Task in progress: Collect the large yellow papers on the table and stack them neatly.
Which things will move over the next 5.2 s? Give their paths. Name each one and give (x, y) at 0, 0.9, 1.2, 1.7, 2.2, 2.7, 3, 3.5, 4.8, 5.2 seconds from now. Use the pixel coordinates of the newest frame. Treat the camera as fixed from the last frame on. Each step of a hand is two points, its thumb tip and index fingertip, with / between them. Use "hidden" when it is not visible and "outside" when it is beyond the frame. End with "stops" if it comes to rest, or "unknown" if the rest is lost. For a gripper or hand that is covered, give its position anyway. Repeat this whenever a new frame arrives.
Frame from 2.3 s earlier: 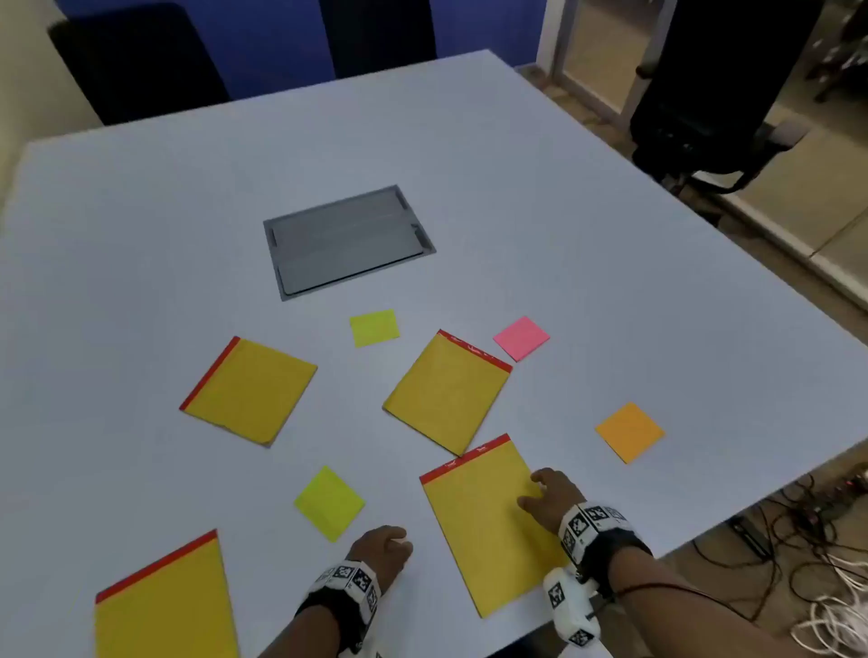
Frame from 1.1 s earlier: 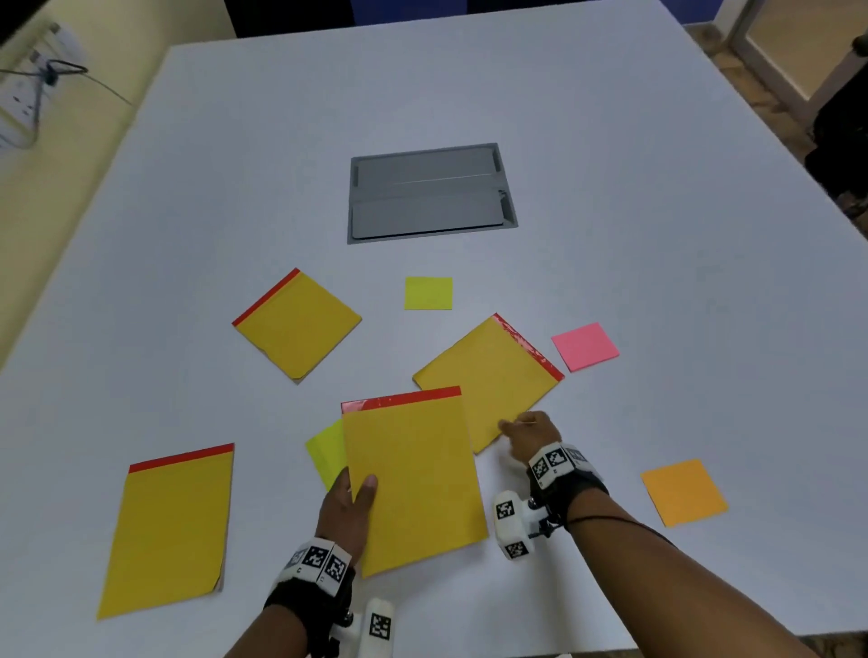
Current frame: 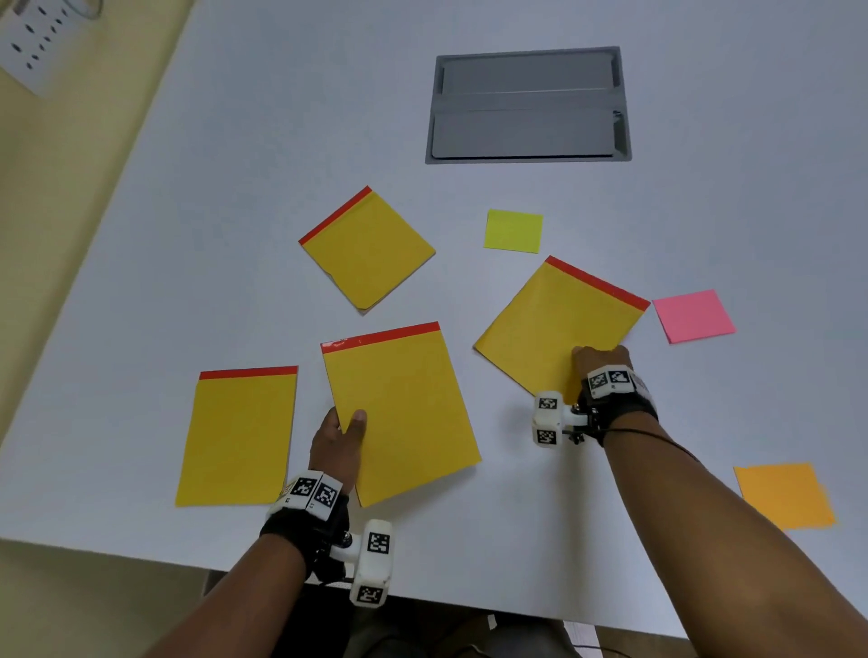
large yellow pad with red strip: (401, 411) (479, 380) (484, 357) (492, 336) (489, 321) (501, 336) (502, 353) (467, 355) (331, 442) (249, 465)
large yellow pad with red strip: (560, 330) (491, 345) (500, 336) (508, 319) (508, 306) (517, 321) (516, 338) (491, 338) (341, 420) (265, 449)
large yellow pad with red strip: (366, 250) (366, 250) (366, 250) (366, 250) (364, 241) (362, 244) (355, 226) (441, 319) (331, 413) (254, 444)
left hand: (361, 407)/(368, 402) (408, 327)/(436, 354) (415, 313)/(431, 336) (355, 285)/(352, 304) (387, 265)/(323, 285) (359, 265)/(359, 284) (329, 239)/(321, 246) (393, 321)/(385, 295) (273, 427)/(276, 407) (188, 461)/(197, 441)
right hand: (572, 359)/(590, 349) (521, 353)/(536, 334) (530, 340)/(544, 328) (532, 325)/(549, 316) (526, 305)/(544, 310) (539, 324)/(557, 321) (539, 340)/(560, 332) (529, 351)/(537, 334) (377, 419)/(391, 392) (302, 445)/(312, 429)

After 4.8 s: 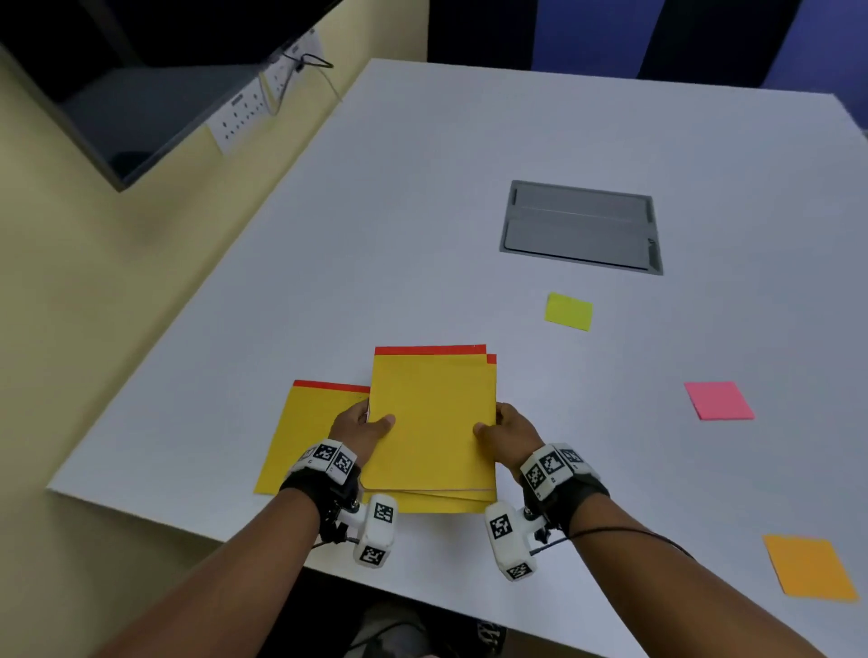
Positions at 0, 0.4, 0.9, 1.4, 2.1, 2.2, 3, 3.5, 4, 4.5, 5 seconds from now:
large yellow pad with red strip: (433, 440) (346, 456) (325, 455) (316, 463) (326, 376) (323, 385) (327, 389) hidden hidden hidden hidden
large yellow pad with red strip: (433, 429) (347, 448) (326, 447) (317, 455) (326, 381) (323, 389) (326, 393) hidden hidden hidden hidden
large yellow pad with red strip: (430, 419) (346, 441) (328, 440) (318, 451) (330, 388) (327, 395) (332, 399) (325, 407) (327, 432) stops
large yellow pad with red strip: (315, 437) (315, 437) (316, 444) (311, 452) (322, 368) (317, 379) (323, 383) hidden hidden hidden hidden
left hand: (392, 417)/(389, 405) (301, 441)/(304, 429) (296, 442)/(286, 429) (291, 437)/(274, 444) (289, 382)/(286, 360) (294, 384)/(287, 359) (262, 346)/(292, 360) (286, 400)/(279, 375) (283, 433)/(282, 420) (287, 459)/(268, 430) (283, 489)/(268, 434)
right hand: (477, 424)/(482, 410) (394, 446)/(398, 437) (363, 452)/(378, 442) (348, 451)/(385, 439) (356, 386)/(375, 362) (358, 390)/(373, 368) (364, 402)/(381, 385) (348, 405)/(361, 390) (352, 436)/(360, 433) (359, 459)/(374, 455) (346, 466)/(349, 462)

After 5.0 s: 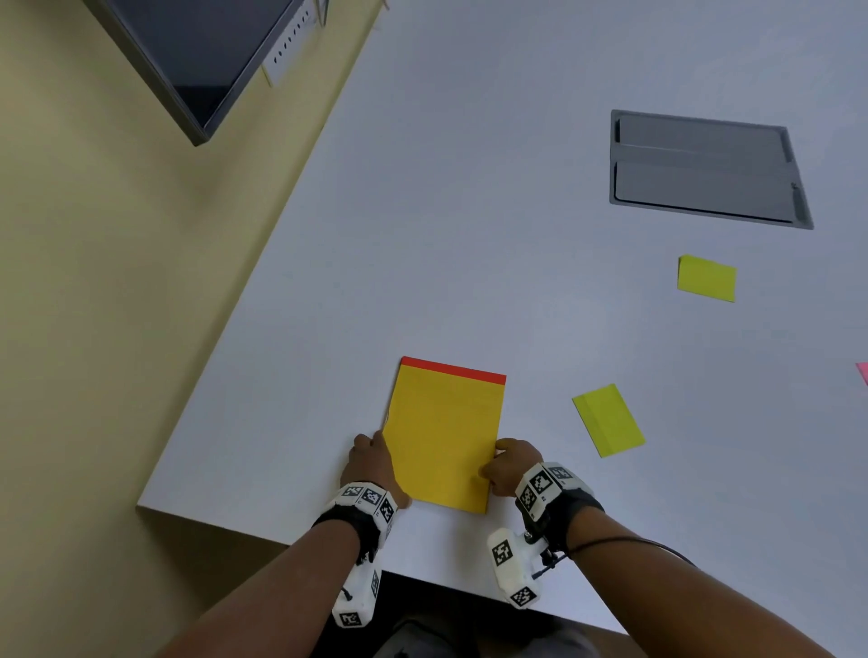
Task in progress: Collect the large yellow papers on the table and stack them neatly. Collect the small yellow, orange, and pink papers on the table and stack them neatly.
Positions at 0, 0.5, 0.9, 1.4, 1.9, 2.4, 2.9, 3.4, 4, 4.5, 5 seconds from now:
small yellow sticky notes: (608, 419) (608, 419) (608, 419) (608, 419) (607, 437) (620, 437) (724, 434) (760, 437) (786, 409) (757, 382) (732, 359)
small orange sticky notes: hidden hidden outside outside outside outside outside (830, 516) (786, 401) (698, 339) (692, 309)
small pink sticky notes: (863, 372) (863, 372) (863, 372) (863, 372) (863, 372) (863, 372) (863, 372) (863, 372) (863, 372) (826, 387) (793, 399)
left hand: (415, 505)/(379, 437) (402, 495)/(378, 427) (445, 449)/(390, 394) (573, 446)/(571, 413) (611, 459)/(615, 435) (649, 457)/(631, 420) (750, 439)/(731, 424) (776, 433)/(761, 424) (823, 385)/(809, 388) (725, 319)/(711, 314) (716, 290)/(706, 283)
right hand: (481, 475)/(480, 467) (489, 474)/(499, 454) (518, 467)/(526, 451) (692, 479)/(696, 470) (836, 509)/(843, 506) outside outside outside (850, 388)/(854, 387) (854, 427)/(848, 410) (826, 414)/(844, 390)

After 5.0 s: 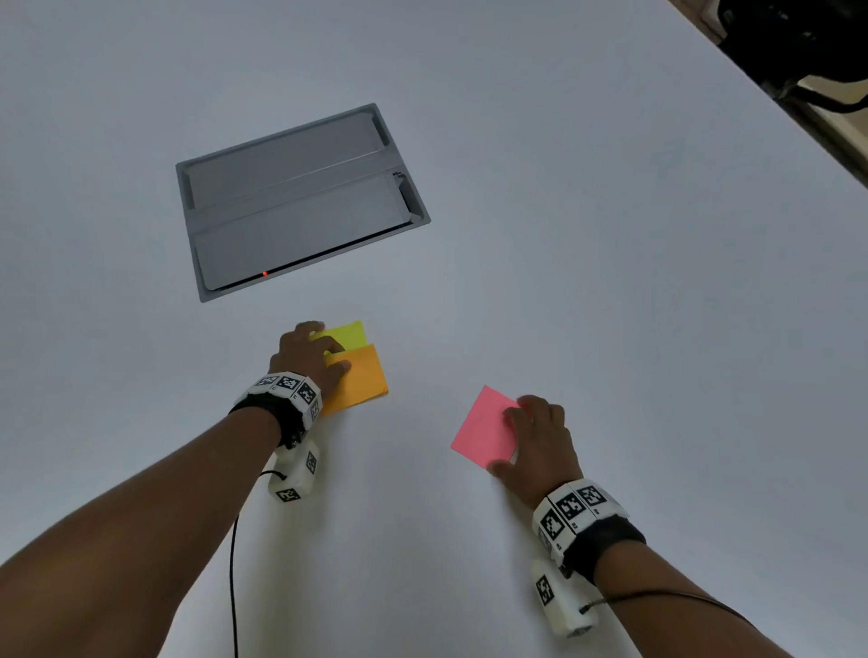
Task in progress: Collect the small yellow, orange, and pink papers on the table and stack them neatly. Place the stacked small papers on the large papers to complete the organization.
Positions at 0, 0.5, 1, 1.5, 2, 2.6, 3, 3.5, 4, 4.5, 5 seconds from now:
small yellow sticky notes: (381, 459) (367, 427) (423, 519) hidden hidden hidden hidden hidden hidden hidden hidden
small yellow sticky notes: (340, 339) (369, 390) (420, 501) hidden hidden hidden hidden hidden hidden hidden hidden
small orange sticky notes: (355, 377) (385, 410) (428, 480) (376, 559) (309, 644) outside outside outside outside outside hidden
small pink sticky notes: (488, 427) (471, 453) (467, 483) (395, 561) (324, 636) outside outside outside outside outside outside
left hand: (346, 363)/(341, 353) (373, 397)/(362, 396) (410, 475)/(395, 447) (362, 573)/(361, 553) outside/(302, 639) outside/(298, 657) outside/(286, 657) outside outside outside outside
right hand: (491, 467)/(507, 415) (489, 451)/(489, 433) (472, 486)/(493, 470) (404, 576)/(420, 527) (353, 654)/(347, 631) outside outside outside/(321, 654) outside/(314, 657) outside/(307, 657) (235, 655)/outside

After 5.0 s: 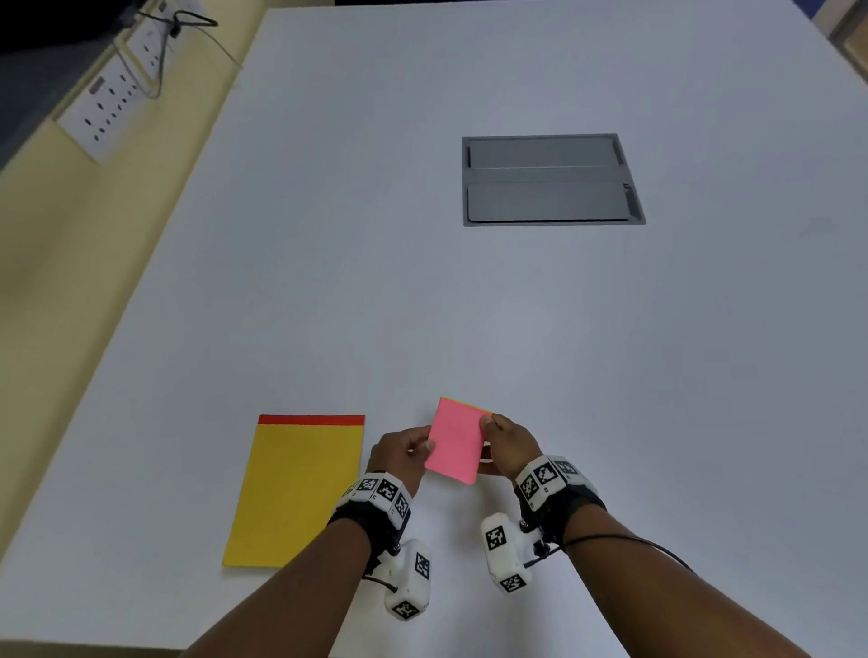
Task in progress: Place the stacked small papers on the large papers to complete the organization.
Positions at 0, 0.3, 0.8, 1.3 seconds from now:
small pink sticky notes: (457, 441) (392, 439) (312, 456) (305, 463)
left hand: (429, 444)/(440, 430) (366, 447)/(370, 431) (287, 464)/(289, 451) (280, 474)/(284, 459)
right hand: (486, 419)/(471, 423) (413, 443)/(408, 432) (331, 456)/(334, 446) (328, 462)/(323, 454)

